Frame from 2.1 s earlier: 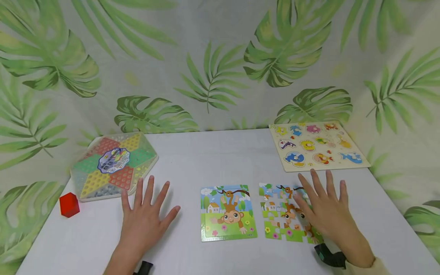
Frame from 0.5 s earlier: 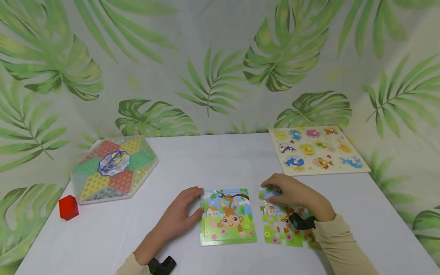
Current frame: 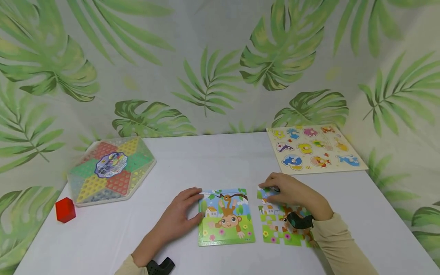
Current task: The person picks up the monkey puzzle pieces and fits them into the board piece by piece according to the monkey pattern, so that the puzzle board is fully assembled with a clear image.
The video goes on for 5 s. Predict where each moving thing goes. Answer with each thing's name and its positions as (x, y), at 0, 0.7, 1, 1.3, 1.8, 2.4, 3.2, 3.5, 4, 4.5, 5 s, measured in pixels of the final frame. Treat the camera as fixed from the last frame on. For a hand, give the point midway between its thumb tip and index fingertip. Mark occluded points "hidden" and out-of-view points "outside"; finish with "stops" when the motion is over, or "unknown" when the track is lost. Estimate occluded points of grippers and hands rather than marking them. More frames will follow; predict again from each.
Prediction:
jigsaw corner piece with sky and green leaves: (265, 194) (265, 194) (265, 194) (265, 194) (265, 194) (264, 191) (253, 185) (248, 181) (245, 185) (238, 187) (231, 192)
right hand: (265, 193) (265, 193) (265, 194) (266, 194) (265, 194) (265, 191) (255, 186) (251, 181) (248, 184) (240, 185) (233, 191)

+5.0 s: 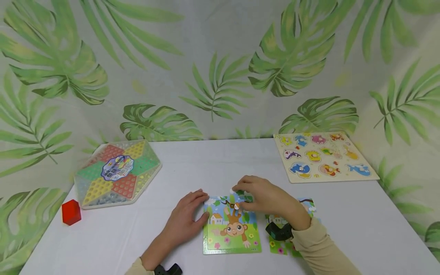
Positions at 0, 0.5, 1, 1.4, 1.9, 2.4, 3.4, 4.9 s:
jigsaw corner piece with sky and green leaves: (237, 198) (228, 202) (221, 206) (216, 207) stops
right hand: (239, 197) (229, 199) (225, 204) (220, 207) (219, 208) (219, 209) (220, 209) (231, 202)

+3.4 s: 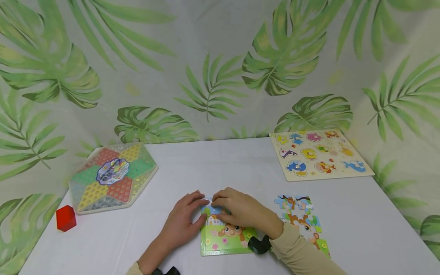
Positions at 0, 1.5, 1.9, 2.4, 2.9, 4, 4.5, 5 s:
right hand: (217, 210) (228, 202) (242, 203) (255, 199) (268, 192) (280, 197) stops

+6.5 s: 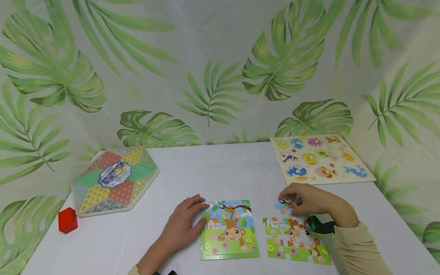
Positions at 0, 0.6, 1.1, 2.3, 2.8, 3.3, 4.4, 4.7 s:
jigsaw piece with branch and monkey tail: (286, 206) (286, 206) (284, 204) (276, 200) (268, 197) (255, 199) (235, 204) (233, 207)
right hand: (286, 207) (286, 206) (285, 204) (277, 199) (269, 196) (258, 199) (235, 205) (233, 207)

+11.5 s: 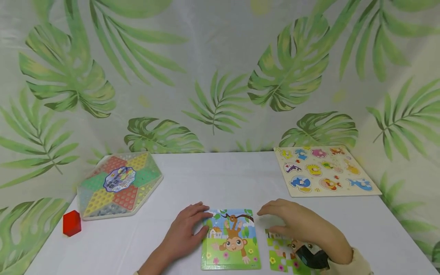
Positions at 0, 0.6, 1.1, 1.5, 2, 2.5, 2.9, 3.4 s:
right hand: (265, 222) (278, 212) (290, 207) (296, 208) (300, 212) (303, 215) stops

